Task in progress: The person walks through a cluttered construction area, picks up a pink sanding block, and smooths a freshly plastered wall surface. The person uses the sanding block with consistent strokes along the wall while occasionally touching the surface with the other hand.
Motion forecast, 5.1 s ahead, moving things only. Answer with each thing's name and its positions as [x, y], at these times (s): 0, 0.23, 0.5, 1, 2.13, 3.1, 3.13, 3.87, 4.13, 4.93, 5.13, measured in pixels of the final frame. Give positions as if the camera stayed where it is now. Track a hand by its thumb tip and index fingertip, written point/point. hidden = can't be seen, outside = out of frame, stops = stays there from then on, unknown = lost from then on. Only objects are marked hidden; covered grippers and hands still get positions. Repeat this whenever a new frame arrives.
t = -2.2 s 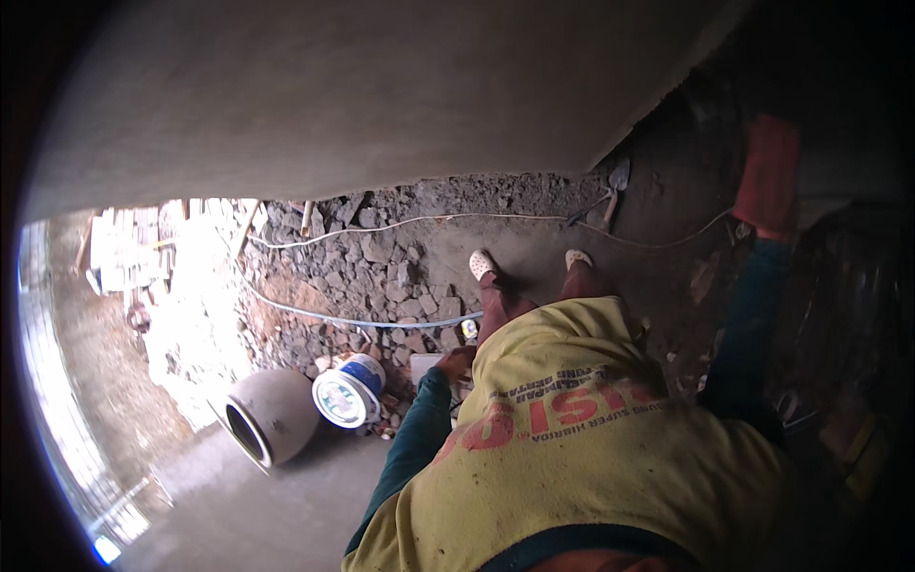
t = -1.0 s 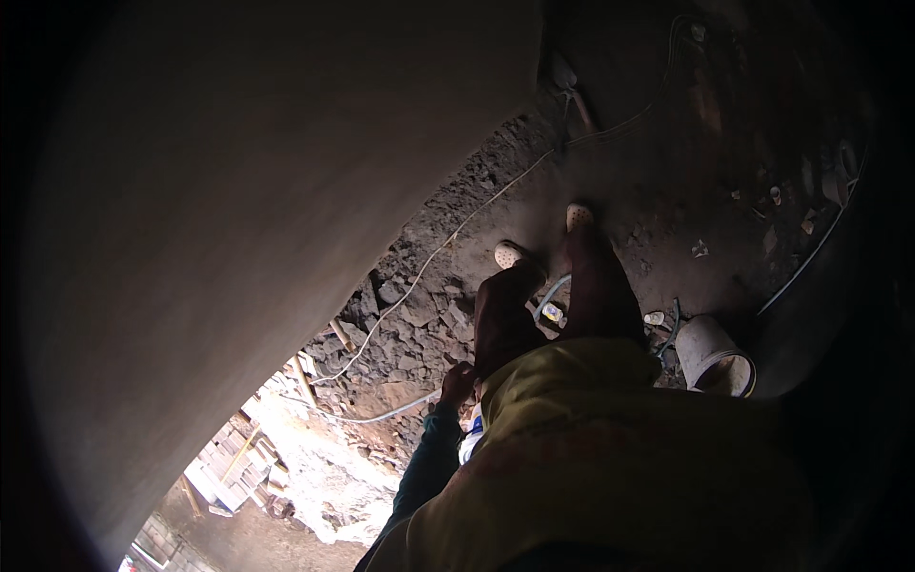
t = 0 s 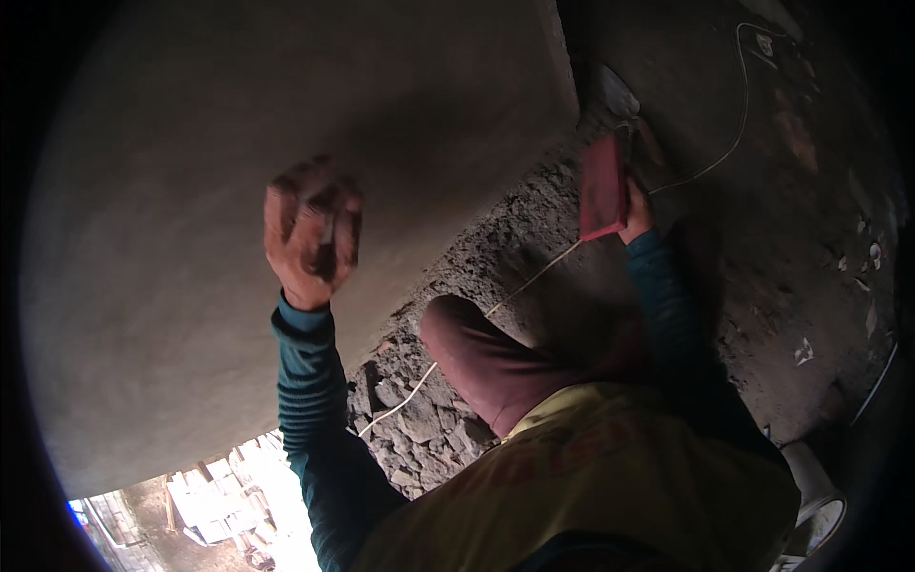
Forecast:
pink sanding block with wooden handle: [602, 187] [617, 168] [565, 107] outside [452, 6] [329, 52] [348, 22] [352, 31] [336, 70] [351, 17] [331, 103]
left hand: [339, 201]/[345, 172] [283, 147]/[274, 119] [298, 110]/[279, 75] [311, 105]/[289, 67] [311, 107]/[292, 71] [301, 129]/[254, 91] [300, 128]/[253, 89] [290, 136]/[233, 99] [281, 149]/[213, 114] [279, 247]/[230, 227] [283, 223]/[237, 197]
right hand: [606, 185]/[599, 173] [614, 174]/[614, 149] [577, 105]/[578, 86] outside [448, 6]/outside [344, 49]/[337, 2] [360, 44]/outside [358, 62]/[351, 12] [362, 93]/[342, 52] [340, 23]/outside [354, 115]/[340, 77]

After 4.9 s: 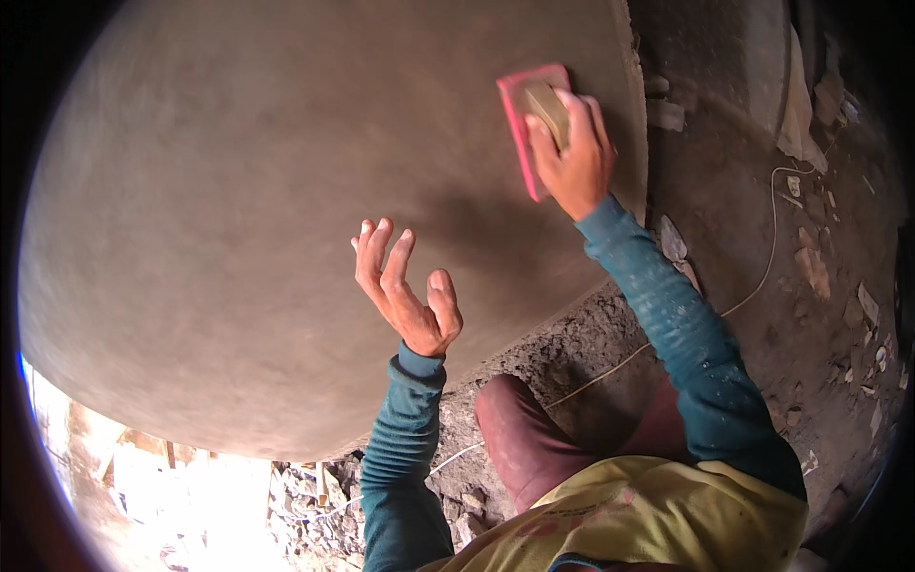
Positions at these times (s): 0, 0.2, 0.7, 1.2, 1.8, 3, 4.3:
pink sanding block with wooden handle: [539, 123] [501, 181] [563, 114] [542, 140] [538, 122] [581, 147] outside
left hand: [432, 271]/[408, 232] [442, 254]/[426, 212] [459, 222]/[454, 185] [463, 216]/[451, 183] [459, 216]/[446, 181] [464, 214]/[452, 181] [459, 220]/[453, 187]
right hand: [531, 124]/[549, 96] [513, 197]/[517, 164] [553, 113]/[573, 86] [548, 146]/[560, 114] [536, 130]/[556, 99] [577, 147]/[591, 118] outside

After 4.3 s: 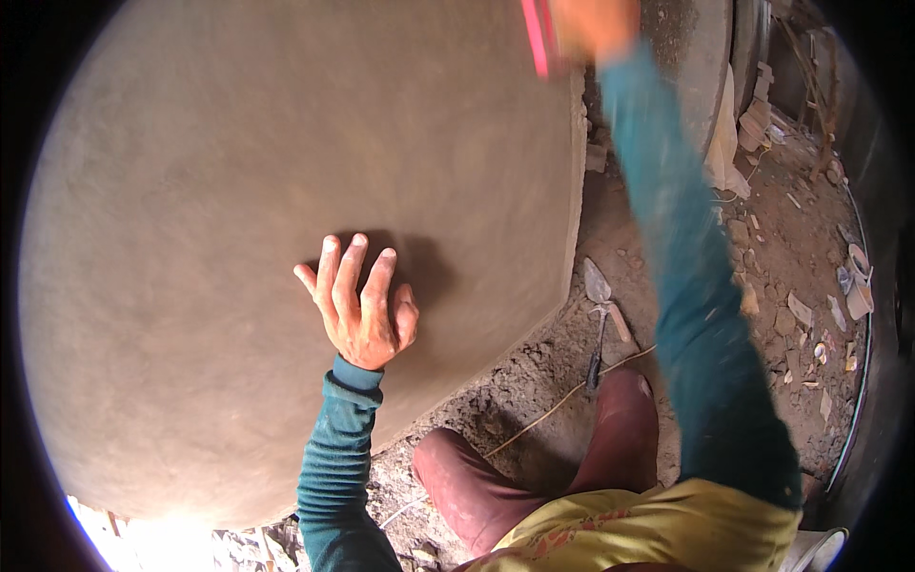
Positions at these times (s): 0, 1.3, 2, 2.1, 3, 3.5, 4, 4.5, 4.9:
pink sanding block with wooden handle: [548, 29] hidden [531, 183] [531, 185] [544, 284] [538, 305] [497, 340] [508, 321] [529, 316]
left hand: [394, 284]/[389, 249] [402, 277]/[389, 245] [389, 277]/[370, 244] [389, 278]/[368, 246] [391, 271]/[359, 239] [400, 266]/[367, 232] [403, 274]/[365, 238] [400, 275]/[362, 239] [408, 271]/[369, 235]
right hand: outside [543, 12]/outside [538, 91]/[568, 87] [536, 108]/[565, 104] [550, 278]/[565, 277] [544, 289]/[558, 286] [514, 324]/[527, 324] [527, 306]/[537, 309] [546, 309]/[557, 306]

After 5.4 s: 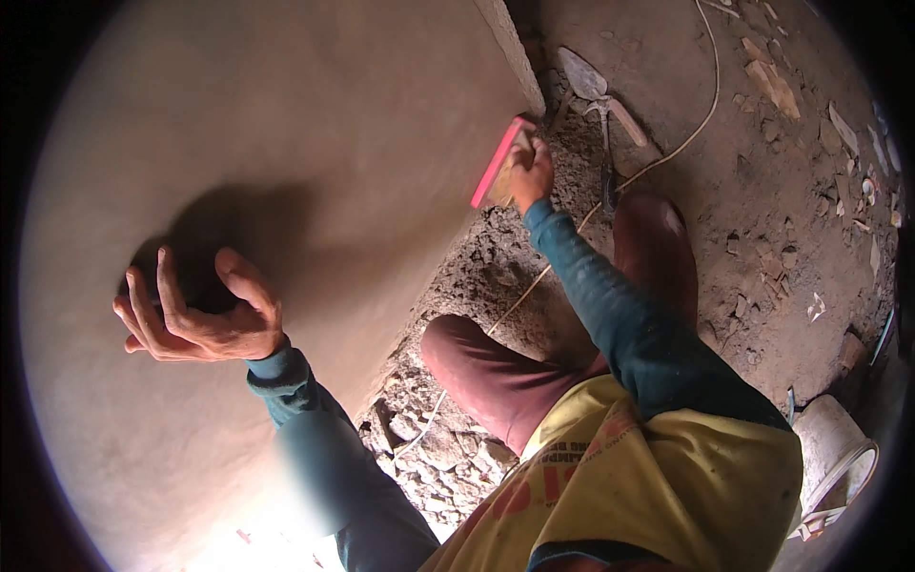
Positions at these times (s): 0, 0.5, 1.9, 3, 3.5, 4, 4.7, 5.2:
pink sanding block with wooden handle: [503, 162] [482, 131] [418, 254] [445, 245] [437, 208] [474, 167] [437, 294] [534, 205]
left hand: [224, 245]/[163, 248] [223, 255]/[164, 258] [221, 256]/[171, 252] [336, 288]/[301, 282] [407, 307]/[378, 296] [396, 316]/[365, 309] [396, 306]/[376, 298] [444, 277]/[434, 272]
right hand: [515, 144]/[531, 132] [497, 116]/[518, 104] [438, 231]/[455, 212] [458, 226]/[475, 209] [443, 204]/[467, 184] [479, 157]/[497, 146] [445, 271]/[457, 256] [557, 181]/[532, 175]

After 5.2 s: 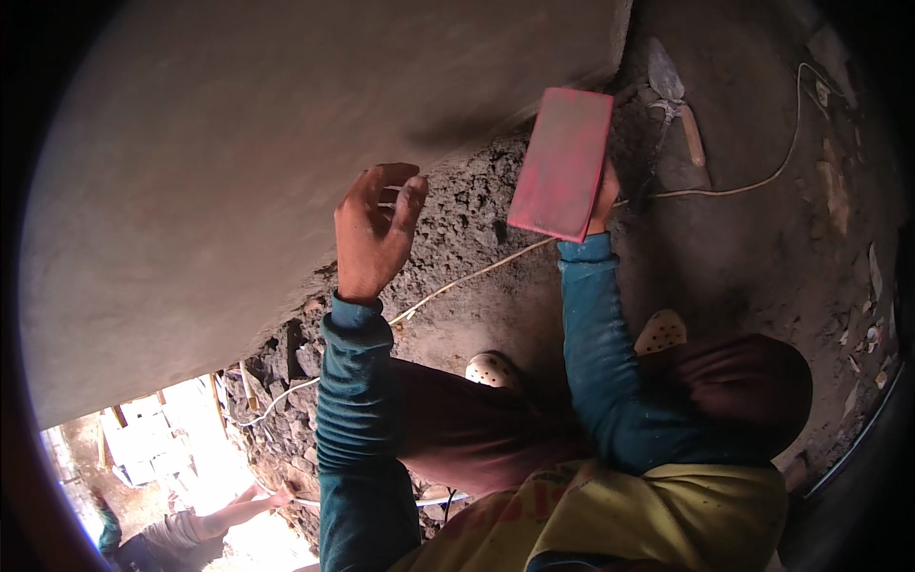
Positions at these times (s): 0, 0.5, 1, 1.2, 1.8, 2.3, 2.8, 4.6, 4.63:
pink sanding block with wooden handle: [562, 163] [508, 202] [459, 132] [371, 249] [375, 196] [571, 68] [413, 170] [535, 55] [501, 75]
left hand: [420, 180]/[411, 174] [427, 226]/[425, 211] [322, 227]/[329, 208] [318, 215]/[324, 198] [259, 235]/[260, 222] [273, 226]/[276, 214] [280, 227]/[281, 214] [390, 199]/[389, 191] [387, 205]/[387, 197]
right hand: [601, 149]/[575, 129] [523, 181]/[532, 164] [459, 134]/[494, 114] [375, 245]/[392, 214] [374, 198]/[405, 169] [576, 57]/[604, 48] [428, 167]/[457, 138] [548, 52]/[577, 42] [514, 68]/[544, 58]

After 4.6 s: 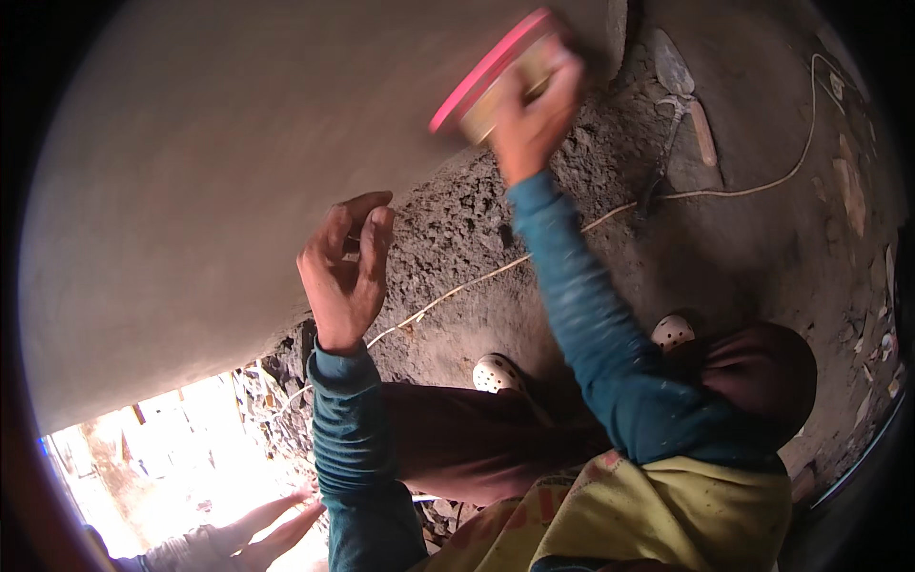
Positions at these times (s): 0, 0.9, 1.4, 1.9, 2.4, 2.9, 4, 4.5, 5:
pink sanding block with wooden handle: [497, 74] [525, 41] [488, 90] [528, 78] [547, 40] [492, 50] [421, 104] [447, 100] [394, 86]
left hand: [381, 209]/[385, 201] [373, 187]/[371, 176] [398, 179]/[402, 171] [397, 188]/[401, 179] [401, 190]/[411, 185] [361, 173]/[336, 132] [373, 189]/[335, 136] [372, 204]/[332, 155] [363, 206]/[336, 166]
right hand: [510, 67]/[542, 55] [529, 46]/[559, 9] [487, 101]/[502, 69] [526, 88]/[529, 59] [559, 31]/outside [491, 58]/[495, 16] [428, 119]/[410, 82] [456, 112]/[448, 72] [400, 101]/[384, 61]

